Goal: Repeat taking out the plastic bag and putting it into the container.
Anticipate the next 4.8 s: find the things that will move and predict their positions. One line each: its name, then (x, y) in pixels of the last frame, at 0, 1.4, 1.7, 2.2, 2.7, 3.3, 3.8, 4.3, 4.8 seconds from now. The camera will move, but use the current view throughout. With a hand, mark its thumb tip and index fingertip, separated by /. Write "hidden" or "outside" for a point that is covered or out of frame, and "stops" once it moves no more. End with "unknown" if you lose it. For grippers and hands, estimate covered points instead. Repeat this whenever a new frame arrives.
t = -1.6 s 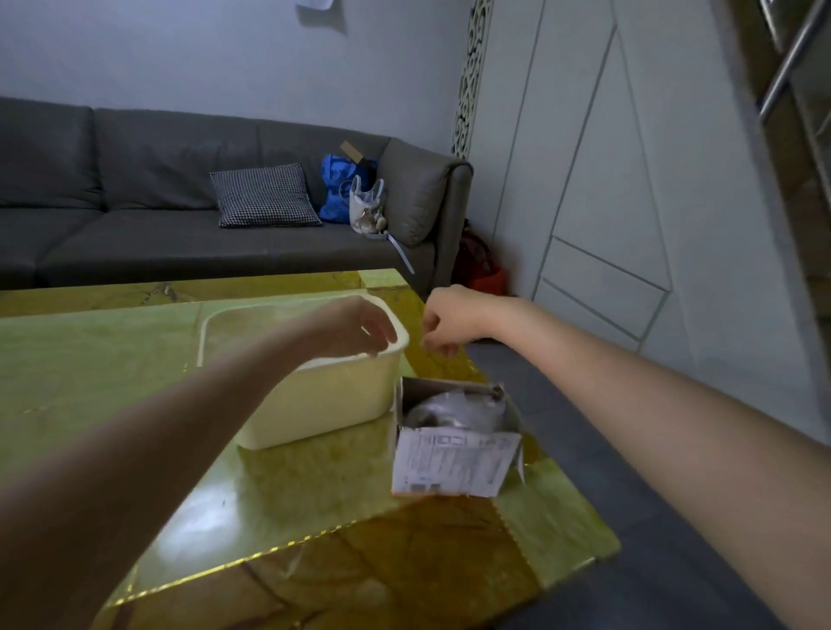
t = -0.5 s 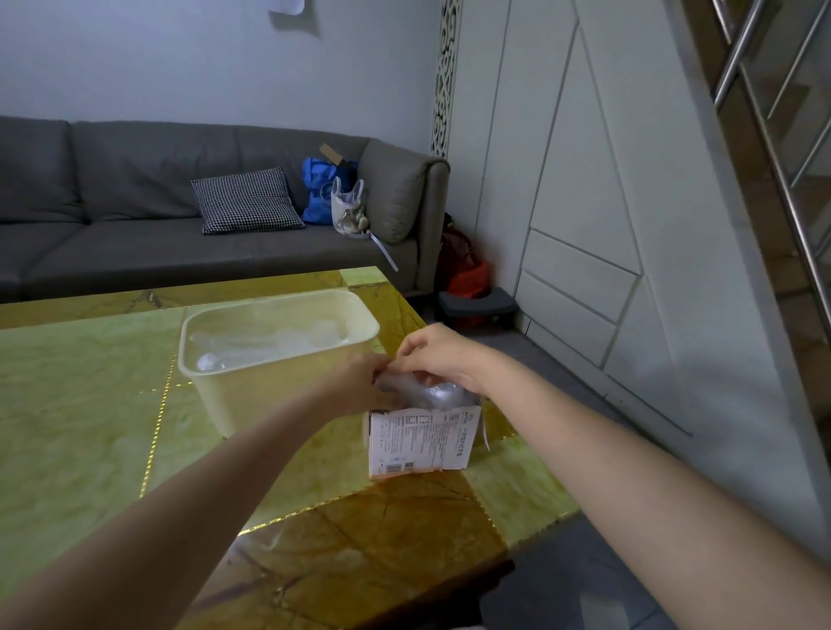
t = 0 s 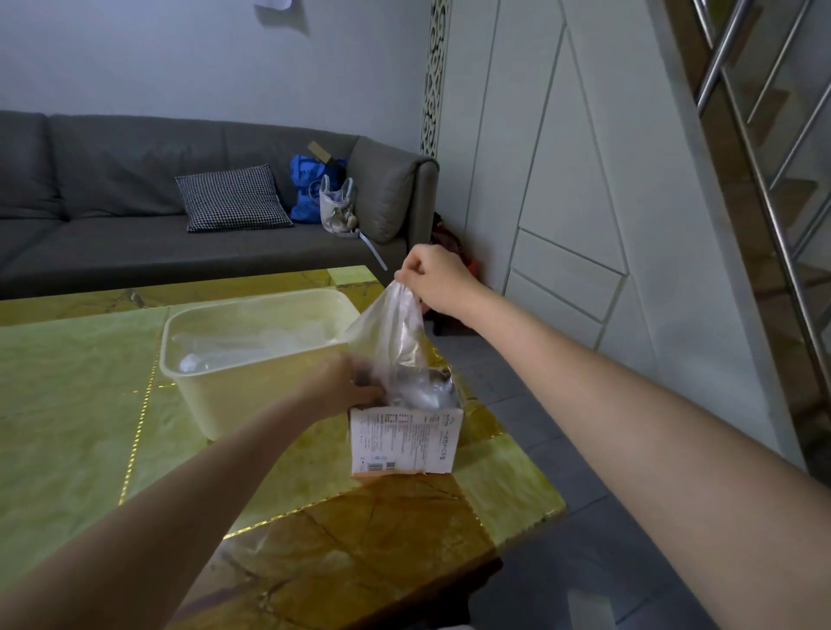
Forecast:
clear plastic bag: (392, 338) (279, 280) (260, 320) (253, 341) (265, 339) (257, 331) stops
clear plastic bag: hidden hidden hidden hidden hidden hidden hidden (412, 395) (401, 381)
left hand: (385, 392)/(381, 391) (132, 231)/(118, 230) (269, 312)/(281, 296) (269, 354)/(288, 340) (240, 371)/(250, 380) (380, 366)/(392, 360) (387, 389)/(394, 368) (392, 379)/(386, 356) (396, 393)/(392, 381)
right hand: (398, 267)/(409, 282) (369, 245)/(347, 247) (327, 294)/(317, 301) (275, 361)/(280, 338) (294, 359)/(301, 345) (411, 351)/(413, 357) (401, 388)/(402, 380) (388, 377)/(389, 343) (378, 357)/(385, 358)

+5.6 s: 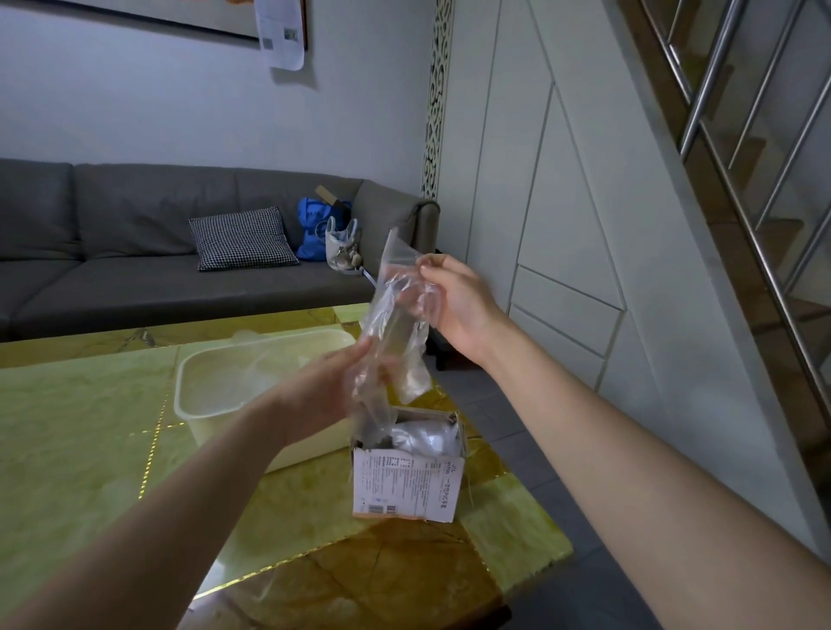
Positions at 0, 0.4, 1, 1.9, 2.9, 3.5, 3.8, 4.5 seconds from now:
clear plastic bag: (393, 331) (353, 347) (247, 314) (272, 384) stops
clear plastic bag: hidden hidden hidden hidden hidden (407, 433) (390, 416) (404, 327)
left hand: (383, 343)/(406, 361) (331, 329)/(332, 327) (166, 272)/(157, 275) (244, 417)/(267, 413) (386, 424)/(393, 415) (375, 415)/(371, 414) (382, 420)/(377, 392) (390, 370)/(389, 364)
right hand: (419, 271)/(416, 265) (386, 308)/(392, 298) (337, 319)/(324, 318) (314, 400)/(310, 389) (413, 420)/(404, 422) (375, 421)/(391, 420) (372, 387)/(372, 380) (455, 277)/(423, 278)

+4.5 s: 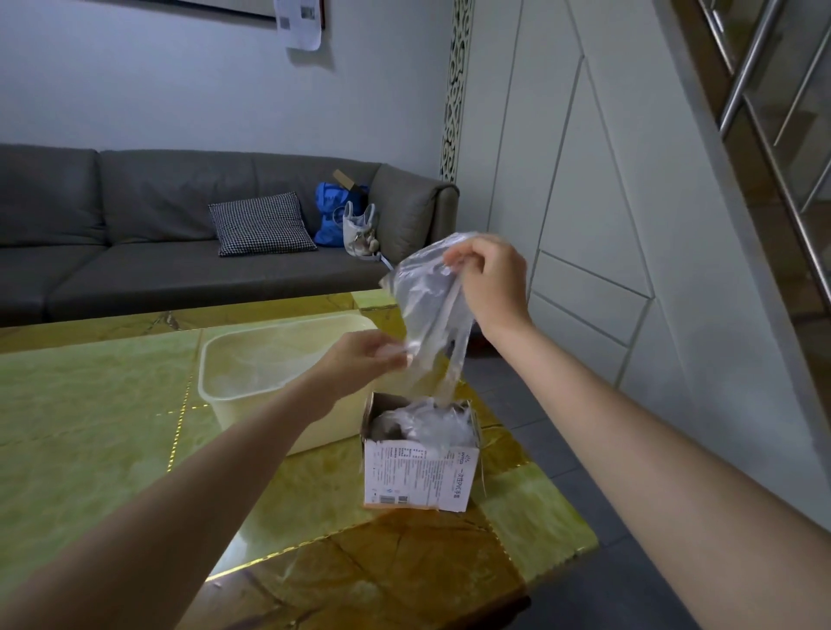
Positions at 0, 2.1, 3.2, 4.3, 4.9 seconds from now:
clear plastic bag: (428, 312) (291, 372) (236, 379) stops
clear plastic bag: hidden hidden (404, 352) (386, 328) (420, 346)
left hand: (412, 356)/(411, 349) (264, 395)/(282, 375) (404, 402)/(386, 403) (344, 329)/(352, 329) (408, 324)/(417, 331)
right hand: (480, 260)/(448, 261) (322, 387)/(325, 369) (409, 281)/(406, 297) (431, 284)/(430, 282) (424, 258)/(425, 280)

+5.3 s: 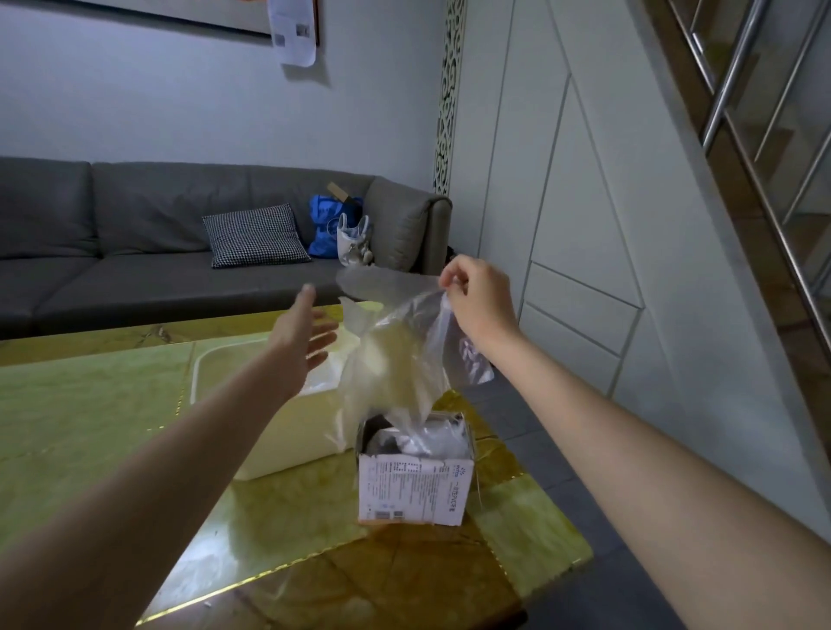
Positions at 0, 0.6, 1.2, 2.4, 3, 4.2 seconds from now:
clear plastic bag: (403, 351) (291, 319) (316, 378) (293, 383) (293, 383) hidden
clear plastic bag: hidden hidden hidden hidden (424, 433) (360, 363)
left hand: (319, 287)/(339, 314) (193, 259)/(193, 256) (275, 404)/(282, 372) (397, 426)/(412, 409) (392, 422)/(389, 408) (333, 315)/(334, 317)
right hand: (459, 281)/(441, 288) (289, 261)/(288, 236) (353, 346)/(337, 344) (411, 429)/(417, 417) (377, 413)/(398, 405) (385, 313)/(372, 308)

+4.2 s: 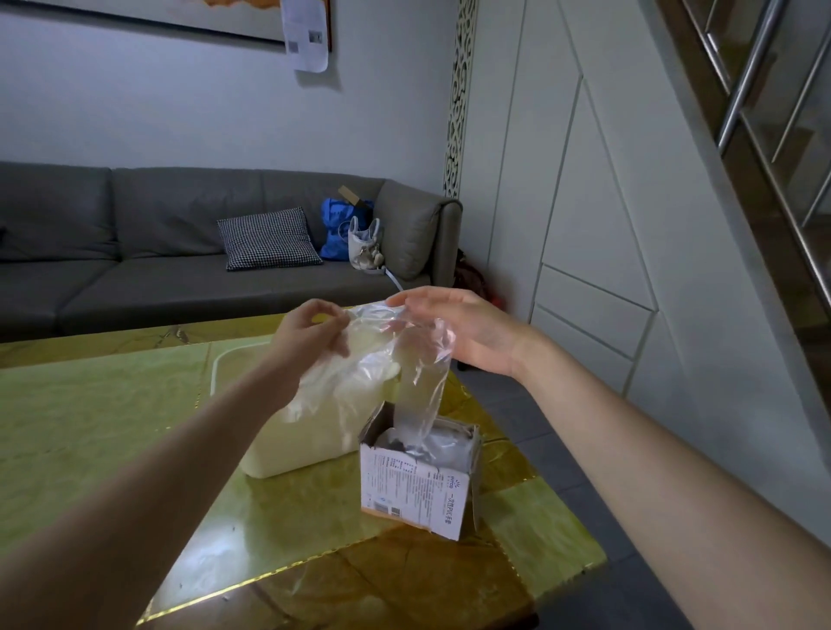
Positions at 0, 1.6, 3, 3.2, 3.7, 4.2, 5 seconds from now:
clear plastic bag: (377, 364) (312, 383) (300, 384) (300, 384) (300, 384) hidden hidden
clear plastic bag: hidden hidden (417, 435) (406, 427) (404, 430) (362, 359) (312, 346)
left hand: (348, 316)/(350, 318) (289, 397)/(289, 382) (383, 421)/(380, 417) (377, 429)/(376, 423) (390, 432)/(386, 400) (350, 349)/(364, 351) (328, 315)/(336, 314)
right hand: (400, 315)/(388, 309) (342, 384)/(355, 378) (388, 431)/(398, 420) (368, 413)/(384, 404) (378, 405)/(381, 402) (407, 302)/(394, 293) (345, 309)/(347, 292)

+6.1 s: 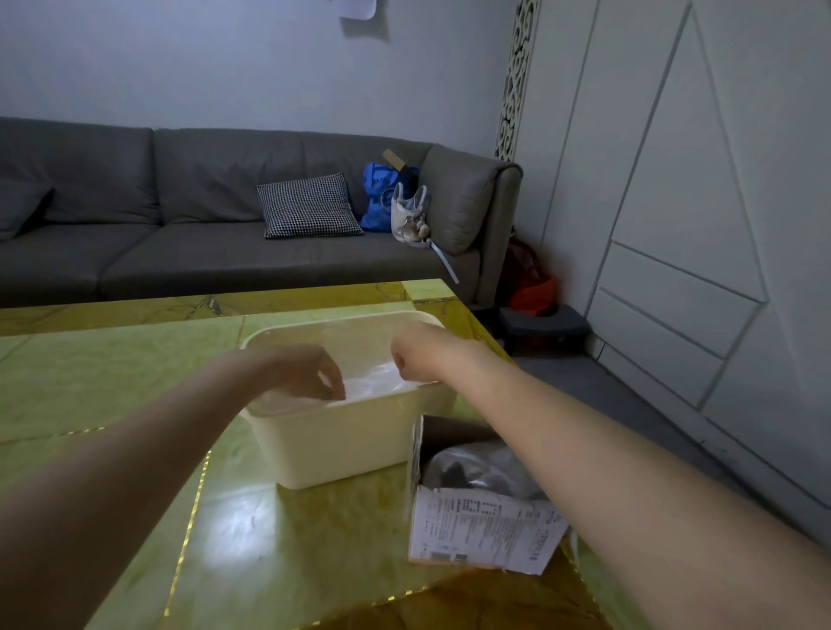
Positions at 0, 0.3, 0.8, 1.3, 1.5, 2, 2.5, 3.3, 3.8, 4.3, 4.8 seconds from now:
clear plastic bag: (370, 382) (352, 385) (352, 385) (352, 385) (352, 385) (352, 385) (352, 385) hidden hidden hidden hidden
clear plastic bag: hidden hidden hidden (497, 472) (509, 470) (470, 327) (322, 293) (389, 366) (359, 384) (287, 388) (287, 388)
left hand: (334, 391)/(346, 395) (396, 347)/(409, 350) (454, 444)/(456, 427) (462, 454)/(465, 409) (476, 455)/(461, 443) (441, 415)/(450, 428) (263, 310)/(272, 308) (338, 390)/(360, 374) (324, 389)/(339, 366) (426, 378)/(443, 380) (445, 433)/(441, 430)
right hand: (413, 357)/(411, 371) (445, 348)/(442, 358) (473, 452)/(475, 444) (460, 444)/(481, 450) (451, 438)/(461, 428) (516, 205)/(507, 198) (434, 318)/(413, 313) (426, 336)/(402, 307) (393, 386)/(397, 377) (467, 412)/(490, 425) (484, 467)/(484, 455)

